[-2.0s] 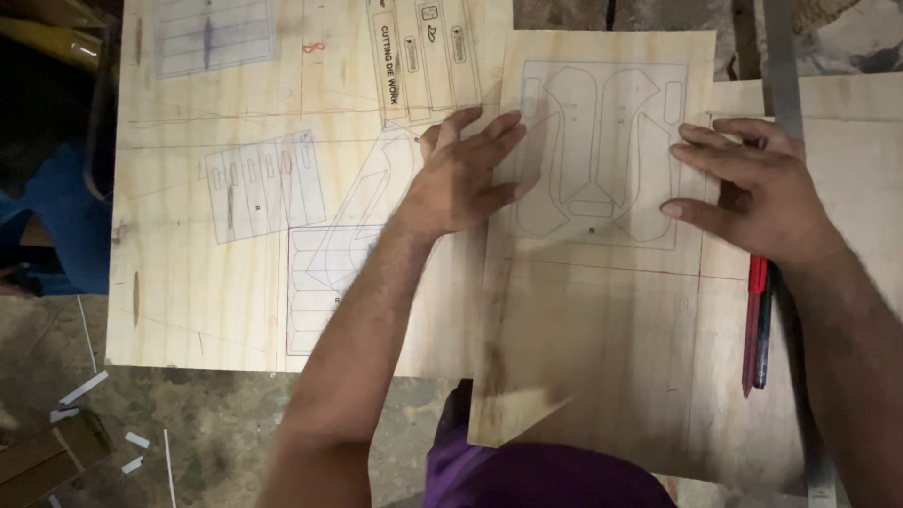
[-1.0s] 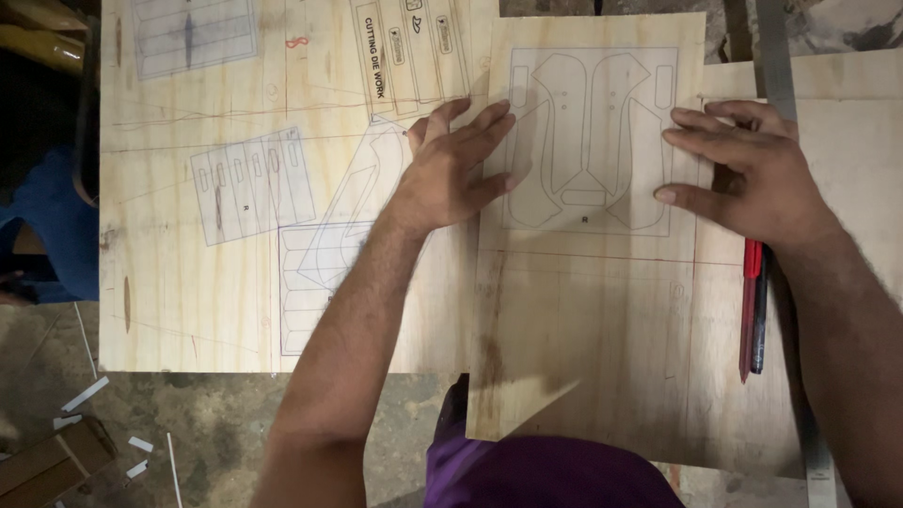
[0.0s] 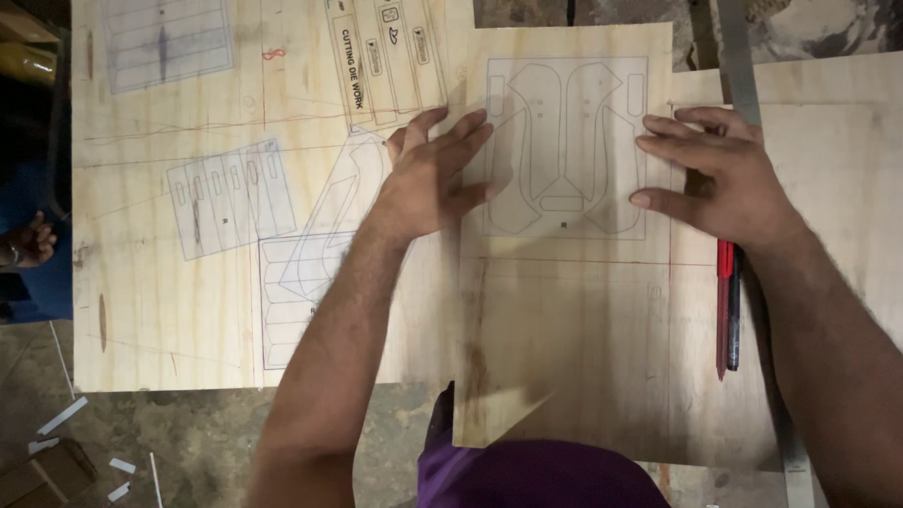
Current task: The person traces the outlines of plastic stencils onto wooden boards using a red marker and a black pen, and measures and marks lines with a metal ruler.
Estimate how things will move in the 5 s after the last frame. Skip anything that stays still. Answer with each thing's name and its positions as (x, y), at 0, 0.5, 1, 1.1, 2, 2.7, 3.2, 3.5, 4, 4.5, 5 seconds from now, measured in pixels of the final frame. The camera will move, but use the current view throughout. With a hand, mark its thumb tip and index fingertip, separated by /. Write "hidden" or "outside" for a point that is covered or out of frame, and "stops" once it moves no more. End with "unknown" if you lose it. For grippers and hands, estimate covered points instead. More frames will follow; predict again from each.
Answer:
red pen: (724, 302) (724, 302) (724, 302) (724, 302) (724, 302) (724, 302) (724, 302) (724, 302) (732, 296) (798, 233) (524, 129)
left hand: (490, 199)/(489, 127) (486, 199)/(488, 128) (493, 199)/(486, 129) (492, 198)/(485, 130) (493, 197)/(488, 126) (480, 167)/(477, 140) (558, 174)/(550, 155) (556, 172)/(547, 145) (559, 173)/(552, 129) (558, 173)/(546, 126) (565, 178)/(549, 140)
right hand: (636, 206)/(642, 145) (636, 203)/(642, 143) (637, 206)/(641, 145) (638, 206)/(641, 145) (637, 201)/(640, 142) (635, 194)/(645, 163) (622, 193)/(625, 145) (749, 191)/(762, 185) (711, 310)/(742, 310) (782, 255)/(768, 250) (542, 136)/(538, 130)

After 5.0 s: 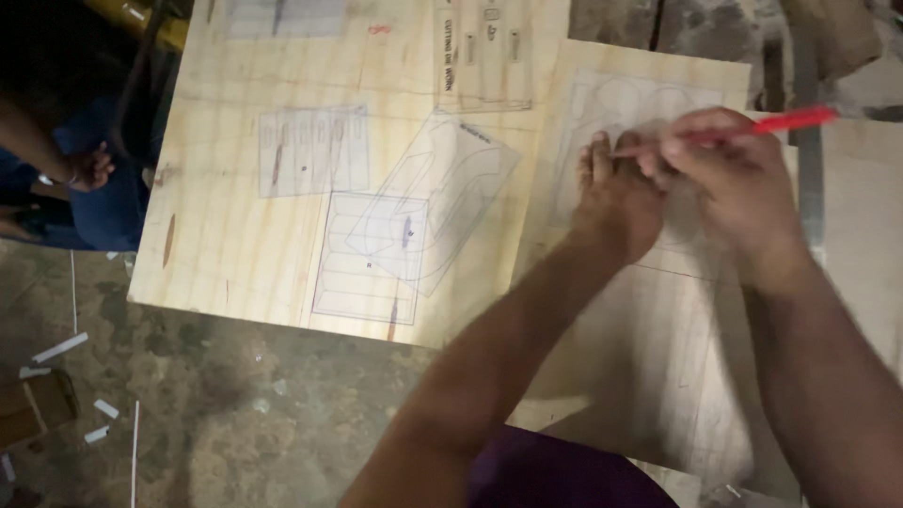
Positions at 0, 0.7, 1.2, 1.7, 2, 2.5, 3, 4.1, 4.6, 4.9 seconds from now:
red pen: (727, 133) (575, 119) (579, 112) (590, 71) (610, 25) (632, 16) (662, 23) (863, 70) (826, 79) (821, 70)
left hand: (656, 193)/(647, 152) (657, 197)/(656, 167) (659, 197)/(656, 175) (663, 185)/(644, 142) (656, 188)/(633, 140) (651, 187)/(630, 136) (654, 191)/(631, 139) (643, 167)/(644, 165) (639, 171)/(640, 160) (632, 177)/(634, 163)
right hand: (676, 146)/(671, 139) (568, 157)/(566, 152) (573, 154)/(568, 148) (582, 112)/(580, 105) (592, 60)/(594, 63) (608, 35)/(609, 37) (635, 48)/(636, 48) (800, 89)/(792, 83) (768, 91)/(768, 81) (771, 94)/(762, 92)

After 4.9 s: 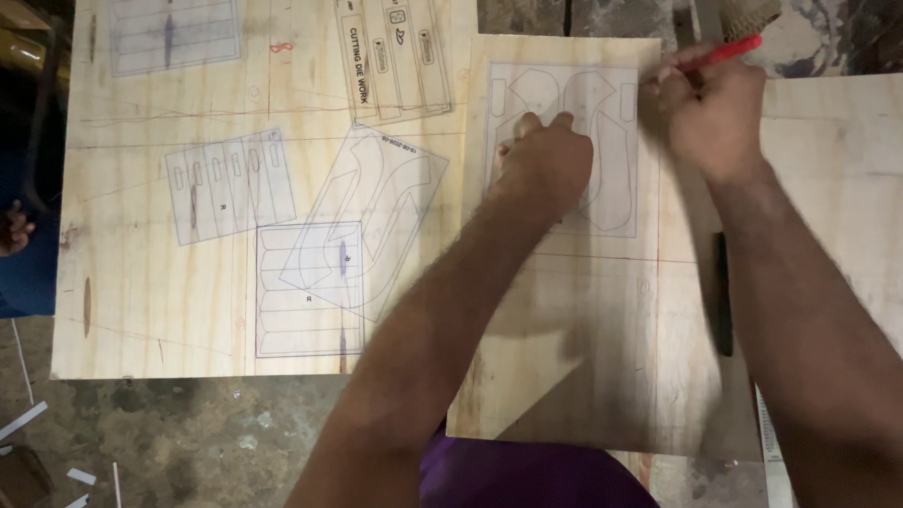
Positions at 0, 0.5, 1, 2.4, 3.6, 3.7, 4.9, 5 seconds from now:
red pen: (703, 61) (705, 68) (698, 138) (576, 228) (817, 174) (818, 155) outside outside
left hand: (561, 178)/(561, 163) (565, 177)/(567, 161) (559, 183)/(565, 168) (580, 143)/(577, 151) (567, 167)/(571, 152) (566, 167)/(567, 153) (566, 141)/(564, 98) (568, 141)/(566, 94)
right hand: (675, 77)/(667, 76) (674, 78)/(673, 71) (672, 149)/(666, 146) (528, 239)/(525, 220) (743, 179)/(738, 182) (751, 160)/(745, 165) (575, 20)/(576, 18) (578, 17)/(581, 12)

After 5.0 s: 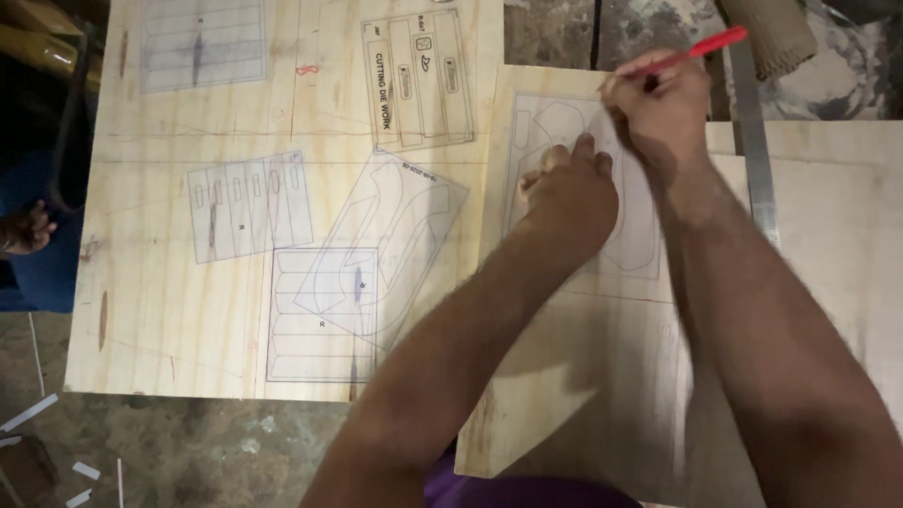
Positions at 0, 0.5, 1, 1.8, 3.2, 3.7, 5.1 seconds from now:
red pen: (676, 59) (671, 69) (719, 61) (754, 153) (772, 287) (758, 286) (752, 63)
left hand: (599, 201)/(598, 155) (597, 208)/(597, 158) (594, 203)/(597, 155) (600, 191)/(598, 155) (604, 197)/(605, 148) (598, 202)/(601, 146) (588, 180)/(593, 133)
right hand: (614, 85)/(617, 81) (612, 94)/(613, 90) (650, 64)/(668, 56) (690, 152)/(693, 153) (697, 266)/(708, 262) (693, 270)/(706, 268) (680, 63)/(686, 59)

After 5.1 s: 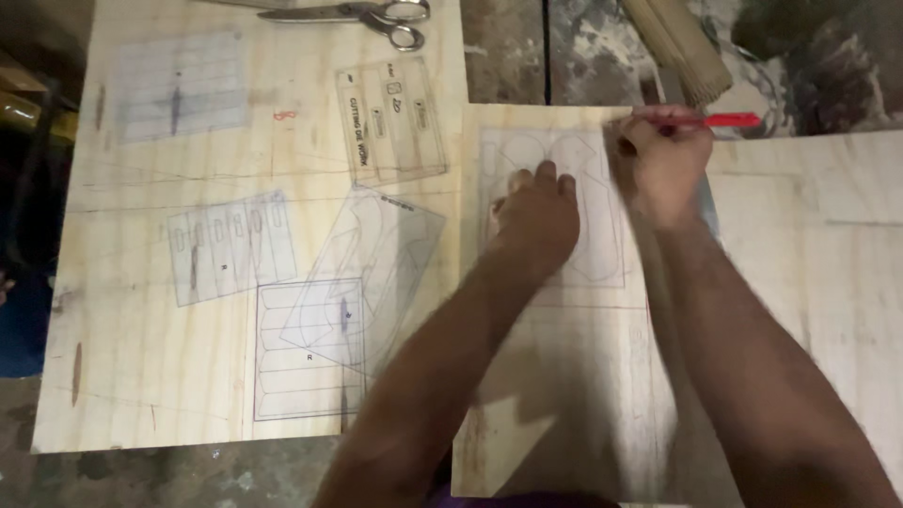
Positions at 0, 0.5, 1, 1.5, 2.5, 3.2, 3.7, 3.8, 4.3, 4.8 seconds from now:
red pen: (691, 121) (660, 106) (663, 105) (768, 101) (610, 363) stops
black pen: hidden hidden hidden (709, 343) (696, 332) (722, 369) (752, 224) (717, 173) (639, 112) (637, 118)
black pen cap: hidden hidden hidden hidden (683, 306) (638, 329) stops
left hand: (556, 220)/(559, 178) (555, 217)/(553, 173) (552, 220)/(556, 171) (557, 212)/(560, 167) (550, 215)/(560, 170) (552, 213)/(562, 164) (551, 203)/(552, 165) (548, 205)/(548, 161) stops
right hand: (631, 120)/(636, 117) (611, 106)/(616, 108) (614, 106)/(621, 108) (689, 101)/(695, 102) (684, 333)/(705, 336) (704, 384)/(716, 327) (733, 210)/(709, 198) (706, 159)/(673, 162) (605, 109)/(604, 108) (603, 117)/(603, 117)

